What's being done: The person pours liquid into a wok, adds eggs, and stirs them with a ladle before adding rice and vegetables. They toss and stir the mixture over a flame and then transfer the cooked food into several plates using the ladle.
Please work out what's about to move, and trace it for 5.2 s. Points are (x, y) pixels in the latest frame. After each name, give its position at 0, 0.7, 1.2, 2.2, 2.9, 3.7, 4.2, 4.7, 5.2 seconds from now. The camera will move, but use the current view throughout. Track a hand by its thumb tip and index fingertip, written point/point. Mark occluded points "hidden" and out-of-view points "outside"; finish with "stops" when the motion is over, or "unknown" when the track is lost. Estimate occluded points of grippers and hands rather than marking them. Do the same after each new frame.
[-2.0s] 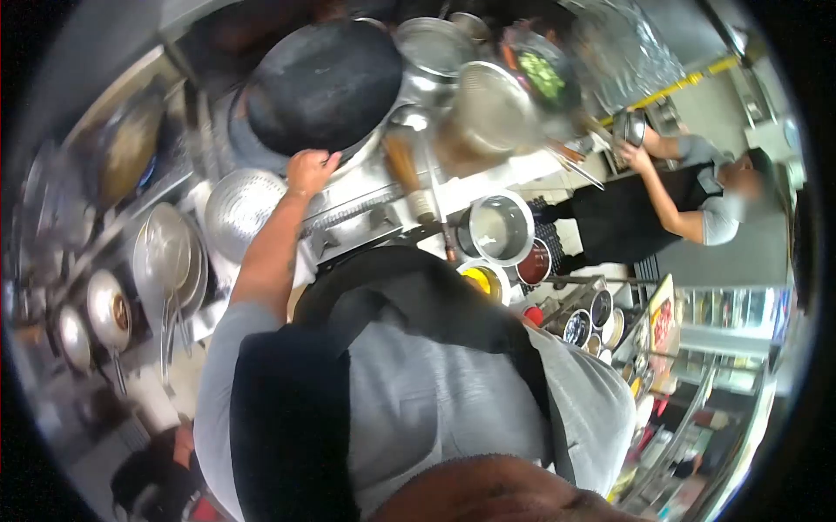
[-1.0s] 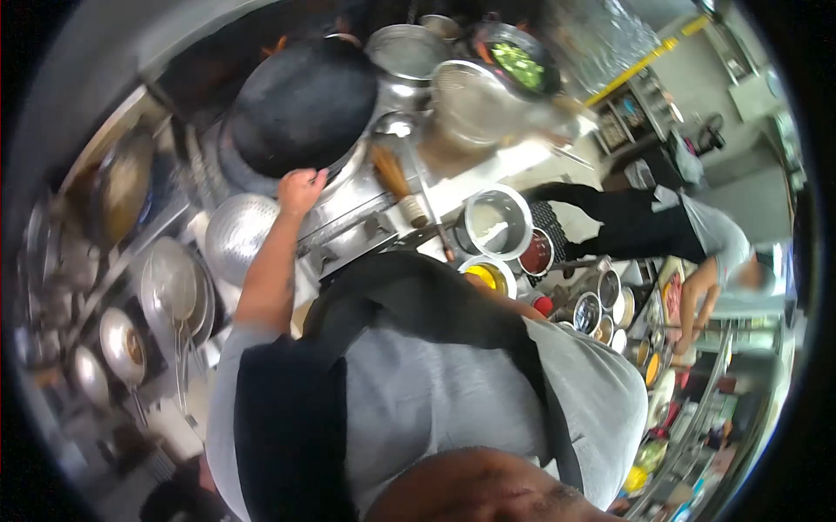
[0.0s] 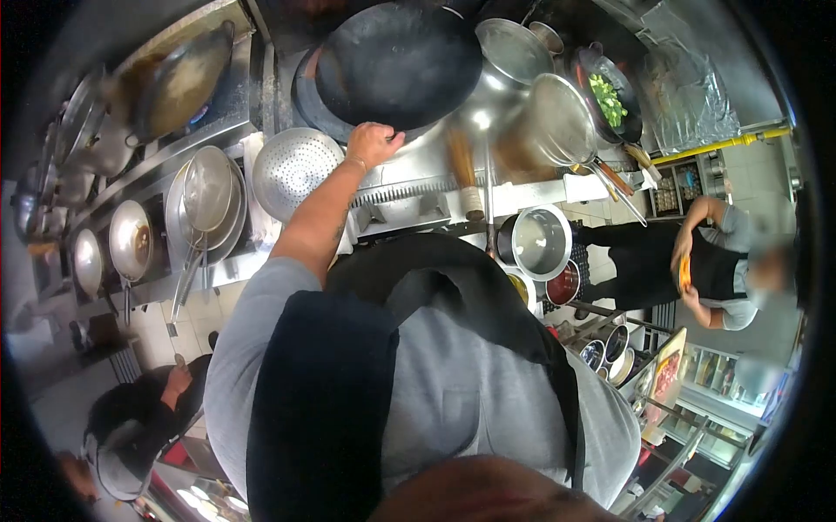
large black wok: (398, 68) (395, 72) (395, 71) (395, 68) (395, 69) (395, 69) (403, 67) (378, 69) (353, 69)
bamboo wok brush: (464, 176) (464, 176) (464, 176) (464, 176) (464, 176) (464, 176) (467, 167) (481, 189) (376, 66)

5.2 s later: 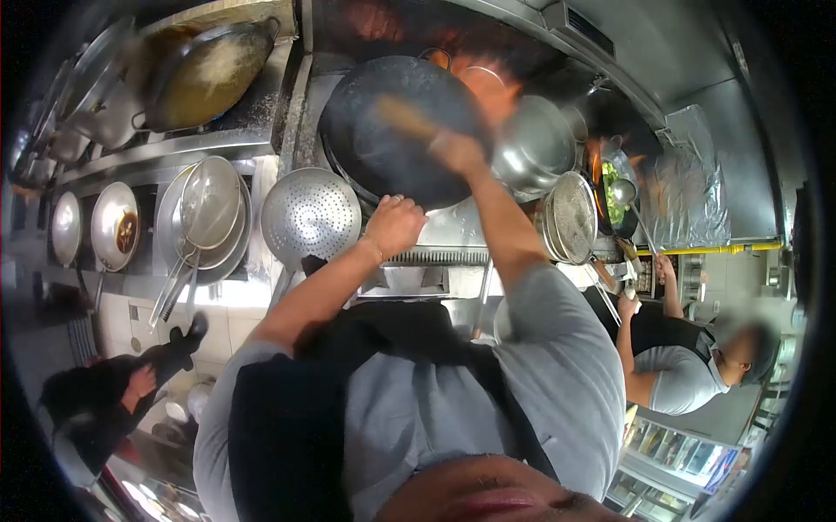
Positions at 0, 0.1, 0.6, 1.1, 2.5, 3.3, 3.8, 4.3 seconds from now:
large black wok: (402, 133) (405, 130) (408, 129) (405, 130) (416, 126) (418, 127) (415, 130) (391, 127)
bamboo wok brush: (415, 124) (455, 101) (399, 92) (469, 110) (361, 142) (369, 156) (466, 135) (457, 143)
left hand: (422, 221)/(412, 219) (421, 219)/(413, 218) (418, 218)/(411, 217) (412, 237)/(422, 217) (413, 244)/(425, 216) (415, 240)/(428, 215) (431, 225)/(427, 225) (449, 216)/(445, 216)
right hand: (433, 149)/(434, 132) (441, 127)/(457, 117) (403, 123)/(412, 103) (464, 132)/(468, 130) (394, 168)/(388, 140) (408, 168)/(403, 144) (458, 178)/(461, 162) (471, 171)/(472, 153)

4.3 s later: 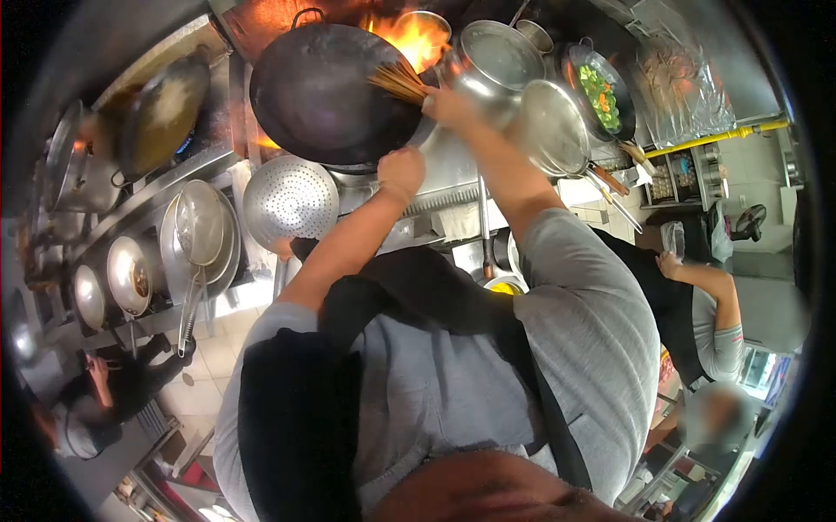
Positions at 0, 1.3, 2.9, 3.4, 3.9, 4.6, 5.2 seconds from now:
large black wok: (337, 95) (358, 89) stops
bamboo wok brush: (408, 87) (462, 159) (451, 183) stops
long-handled metal ladle: (483, 209) (483, 209) (494, 157) (481, 199) (502, 355) (490, 364) (502, 371)
left hand: (413, 158)/(410, 160) (392, 167)/(380, 170) (393, 167)/(384, 170) (421, 234)/(428, 222) (445, 269)/(455, 240) (430, 323)/(452, 306) (403, 312)/(418, 289)
right hand: (425, 109)/(422, 92) (477, 207)/(490, 177) (490, 179)/(500, 159) (478, 260)/(486, 231) (474, 392)/(499, 379) (476, 388)/(483, 380) (488, 396)/(494, 385)

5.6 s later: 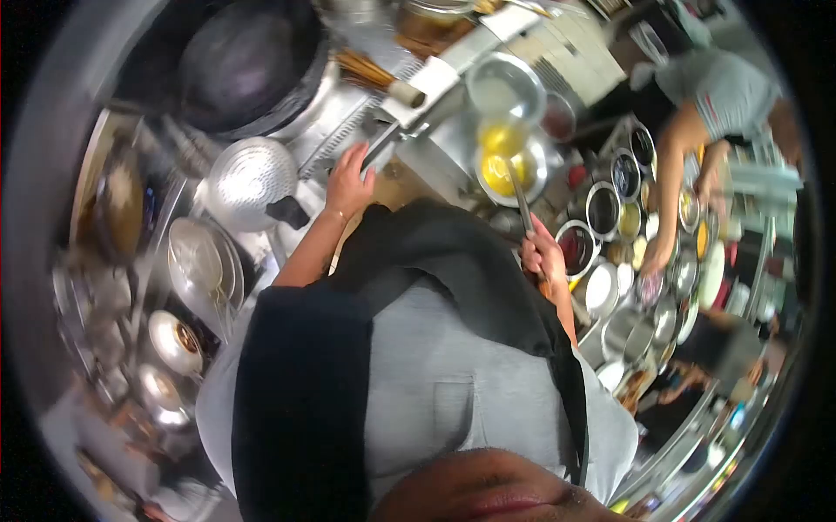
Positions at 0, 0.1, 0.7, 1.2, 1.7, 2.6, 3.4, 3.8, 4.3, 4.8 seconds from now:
long-handled metal ladle: (517, 193) (502, 169) (274, 63) (272, 57) (329, 102) (372, 109) (325, 84) (295, 60) (298, 46) (300, 50)
small black cloth: (287, 211) (287, 211) (287, 211) (285, 205) hidden hidden (278, 238) (277, 243) (271, 269) (286, 215)
left hand: (371, 170)/(365, 145) (338, 139)/(329, 116) (284, 165)/(274, 149) (286, 210)/(275, 218) (311, 189)/(291, 192) (369, 203)/(368, 198) (256, 243)/(276, 230) (254, 250)/(273, 239) (250, 280)/(267, 266) (286, 215)/(284, 217)
right hand: (531, 233)/(526, 213) (523, 216)/(517, 192) (288, 95)/(288, 66) (299, 85)/(292, 61) (364, 133)/(344, 116) (406, 143)/(382, 123) (392, 93)/(359, 79) (333, 79)/(326, 57) (321, 63)/(311, 47) (318, 46)/(326, 50)

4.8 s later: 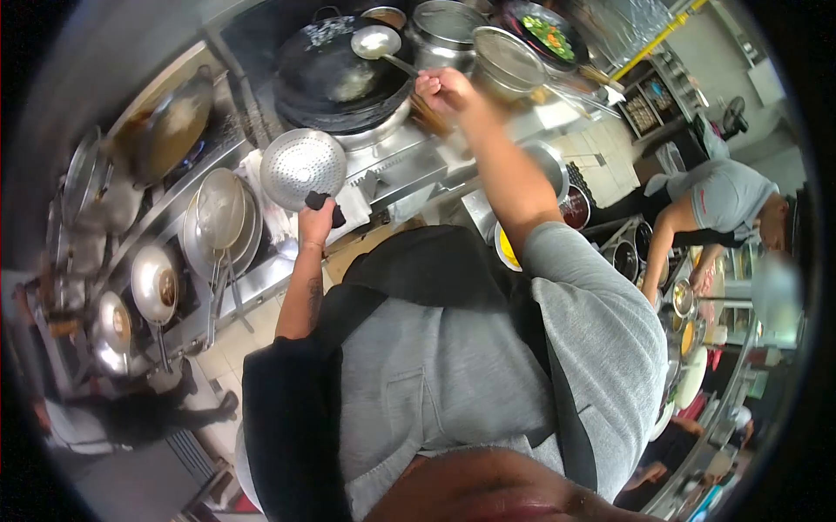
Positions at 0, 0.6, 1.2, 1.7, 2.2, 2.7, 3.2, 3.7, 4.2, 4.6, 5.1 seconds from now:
long-handled metal ladle: (408, 68) (534, 69) (433, 122) (582, 440) (541, 518) (613, 476) (692, 374) (699, 368) (707, 374) (711, 384) (706, 397)
small steel egg pot: hidden hidden hidden hidden (682, 395) (682, 326) (687, 322) (693, 327) (699, 350) stops
left hand: (331, 199)/(326, 204) (333, 197)/(308, 188) (426, 227)/(431, 215) (535, 412)/(537, 410) (643, 421)/(645, 414) (676, 315)/(671, 310) (680, 310)/(675, 305) (688, 312)/(683, 308) (695, 338)/(689, 336) (691, 342)/(687, 342) (691, 334)/(687, 334)
right hand: (421, 71)/(427, 76) (530, 96)/(540, 73) (431, 173)/(429, 162) (535, 465)/(541, 457) (514, 516)/(518, 513) (592, 486)/(595, 481) (678, 385)/(687, 381) (697, 375)/(696, 375) (706, 382)/(705, 384) (709, 393)/(707, 396) (703, 417)/(702, 408)

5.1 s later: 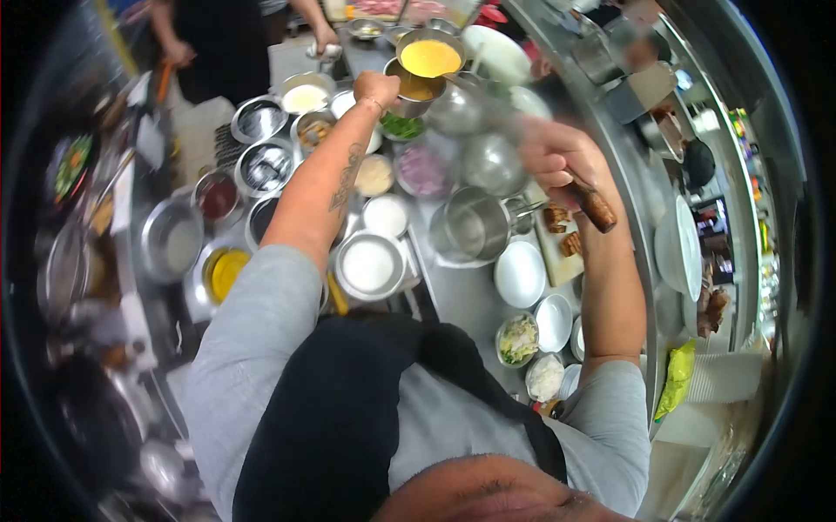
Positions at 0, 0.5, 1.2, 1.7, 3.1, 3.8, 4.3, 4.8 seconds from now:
long-handled metal ladle: (496, 111) (135, 398) (88, 415) (97, 428) (95, 406) (95, 406) (96, 414) hidden
small steel egg pot: (414, 86) (114, 318) (66, 441) hidden hidden hidden hidden (61, 420)
left hand: (393, 79)/(392, 85) (98, 312)/(104, 308) (76, 449)/(77, 450) unknown
right hand: (537, 133)/(518, 122) (165, 402)/(152, 383) (101, 420)/(91, 404) (107, 426)/(102, 416) (112, 403)/(100, 397) (112, 401)/(100, 397) (115, 414)/(99, 406) (111, 382)/(96, 381)

